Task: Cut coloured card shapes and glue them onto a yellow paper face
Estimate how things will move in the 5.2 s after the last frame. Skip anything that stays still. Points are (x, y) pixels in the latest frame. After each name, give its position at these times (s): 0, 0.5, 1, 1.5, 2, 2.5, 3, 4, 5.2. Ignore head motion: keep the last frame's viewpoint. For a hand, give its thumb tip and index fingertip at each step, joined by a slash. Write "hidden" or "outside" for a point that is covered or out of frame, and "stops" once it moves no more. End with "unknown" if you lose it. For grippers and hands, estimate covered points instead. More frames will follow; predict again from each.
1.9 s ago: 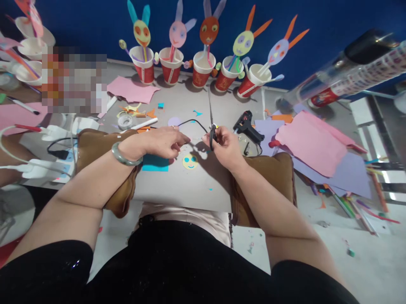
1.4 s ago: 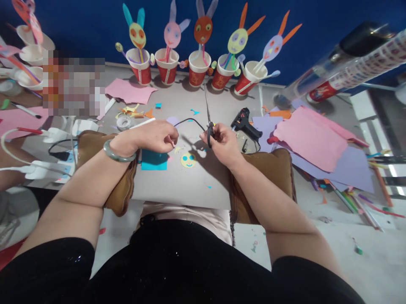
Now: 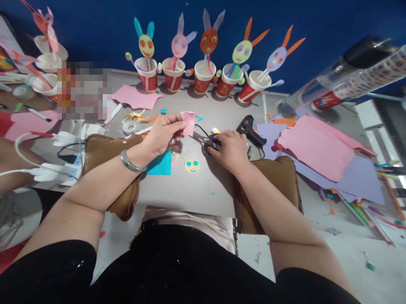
small pink card piece: (188, 123) (198, 138) (200, 139) (201, 146) (200, 145) (203, 143) (200, 144) (202, 150) (198, 155)
left hand: (188, 124)/(185, 127) (198, 138)/(192, 137) (199, 139)/(193, 137) (198, 146)/(196, 143) (201, 143)/(196, 140) (198, 142)/(195, 138) (204, 146)/(198, 142) (207, 150)/(197, 154) (204, 155)/(196, 158)
right hand: (208, 146)/(211, 141) (210, 134)/(209, 141) (201, 147)/(208, 142) (200, 149)/(209, 150) (203, 145)/(207, 144) (209, 141)/(207, 141) (210, 144)/(203, 147) (205, 143)/(211, 149) (200, 146)/(209, 153)

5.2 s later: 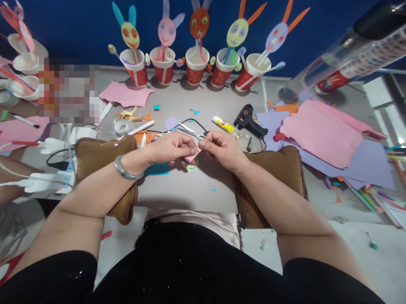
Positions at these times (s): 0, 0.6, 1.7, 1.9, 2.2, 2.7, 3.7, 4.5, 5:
small pink card piece: (194, 152) (197, 151) (197, 145) (199, 142) (197, 145) (195, 148) (193, 137) (196, 134) (194, 133)
left hand: (201, 152)/(193, 156) (203, 157)/(195, 156) (192, 149)/(191, 151) (186, 147)/(192, 149) (199, 150)/(193, 153) (197, 150)/(192, 153) (197, 148)/(196, 142) (193, 136)/(190, 139) (182, 125)/(187, 127)
right hand: (195, 143)/(206, 149) (192, 153)/(201, 148) (201, 132)/(208, 143) (204, 131)/(211, 141) (198, 137)/(207, 145) (198, 137)/(206, 148) (200, 136)/(205, 143) (201, 134)/(207, 143) (204, 138)/(203, 141)

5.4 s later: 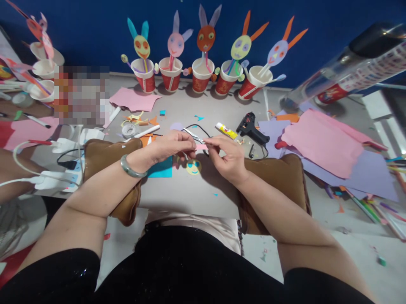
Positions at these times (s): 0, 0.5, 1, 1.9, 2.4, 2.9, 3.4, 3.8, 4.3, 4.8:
black-handled scissors: (199, 140) (199, 140) (199, 140) (199, 140) (203, 144) (205, 145) (212, 138) (221, 130) (218, 141) (216, 143)
small pink card piece: (200, 147) (198, 149) (206, 143) (195, 136) (191, 132) (189, 132) (187, 130) (187, 131) (190, 139) (190, 140)
lilac paper circle: (177, 127) (177, 127) (177, 127) hidden hidden hidden (187, 107) (200, 128) (209, 121) (209, 121)
left hand: (196, 149)/(194, 151) (196, 151)/(193, 156) (191, 146)/(192, 150) (194, 139)/(192, 139) (193, 134)/(190, 135) (194, 131)/(191, 133) (191, 126)/(187, 133) (190, 126)/(187, 132) (195, 134)/(194, 137) (194, 137)/(192, 142)
right hand: (209, 145)/(201, 142) (199, 148)/(205, 153) (211, 137)/(218, 145) (209, 143)/(212, 146) (216, 150)/(213, 144) (218, 151)/(217, 149) (220, 146)/(224, 142) (226, 144)/(233, 137) (217, 155)/(224, 149) (220, 154)/(228, 152)

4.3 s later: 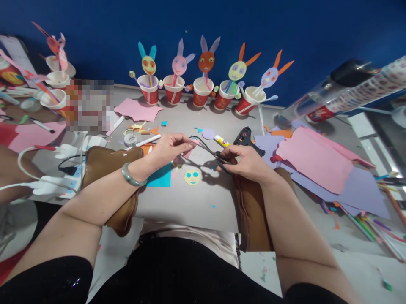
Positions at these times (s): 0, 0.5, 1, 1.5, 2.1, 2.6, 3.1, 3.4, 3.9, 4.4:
black-handled scissors: (216, 155) (214, 157) (214, 157) (214, 157) (227, 144) (218, 151) (217, 151) (208, 150) (198, 158) (197, 157)
small pink card piece: (190, 149) (190, 150) (190, 150) (189, 150) (191, 149) (201, 159) (203, 166) (196, 144) (194, 138) (195, 139)
left hand: (194, 145)/(193, 148) (194, 148)/(191, 152) (193, 148)/(190, 153) (194, 147)/(190, 152) (194, 143)/(189, 146) (201, 159)/(196, 158) (207, 167)/(200, 167) (199, 145)/(193, 149) (192, 139)/(189, 143) (193, 140)/(189, 145)
right hand: (215, 167)/(221, 161) (218, 166)/(225, 164) (215, 166)/(226, 165) (214, 166)/(227, 166) (218, 155)/(228, 152) (202, 169)/(214, 162) (203, 167)/(215, 160) (200, 170)/(214, 161) (197, 176)/(213, 168) (197, 175)/(212, 169)

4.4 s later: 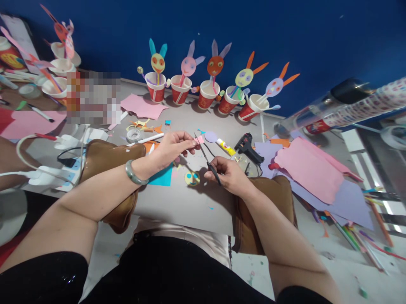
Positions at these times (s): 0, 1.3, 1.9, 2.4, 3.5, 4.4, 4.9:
black-handled scissors: (207, 159) (215, 153) (218, 154) (220, 155) (206, 157) stops
small pink card piece: (199, 140) (196, 148) (203, 167) (204, 166) (199, 141) stops
left hand: (197, 141)/(193, 146) (203, 150)/(196, 152) (204, 167)/(201, 166) (205, 166)/(202, 164) (199, 142)/(194, 144) stops
right hand: (199, 176)/(214, 172) (204, 167)/(217, 167) (201, 172)/(213, 164) (202, 170)/(215, 163) (197, 175)/(206, 167) (200, 174)/(206, 171) (199, 171)/(205, 171)

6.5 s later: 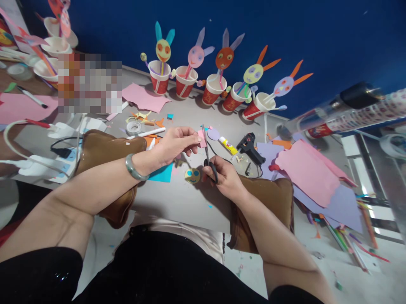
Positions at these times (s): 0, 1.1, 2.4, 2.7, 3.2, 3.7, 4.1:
black-handled scissors: (207, 154) (209, 154) (235, 148) (238, 151) (229, 155) (233, 147) (234, 149)
small pink card piece: (202, 138) (204, 142) (205, 144) (208, 156) (207, 161) (210, 162) (207, 165)
left hand: (203, 138)/(198, 143) (204, 143)/(200, 146) (205, 145)/(199, 147) (209, 156)/(203, 156) (210, 159)/(204, 158) (212, 162)/(210, 161) (207, 164)/(211, 163)
right hand: (201, 166)/(209, 170) (204, 167)/(208, 169) (209, 160)/(218, 161) (207, 164)/(220, 159) (203, 170)/(218, 162) (211, 162)/(215, 162) (211, 170)/(218, 160)

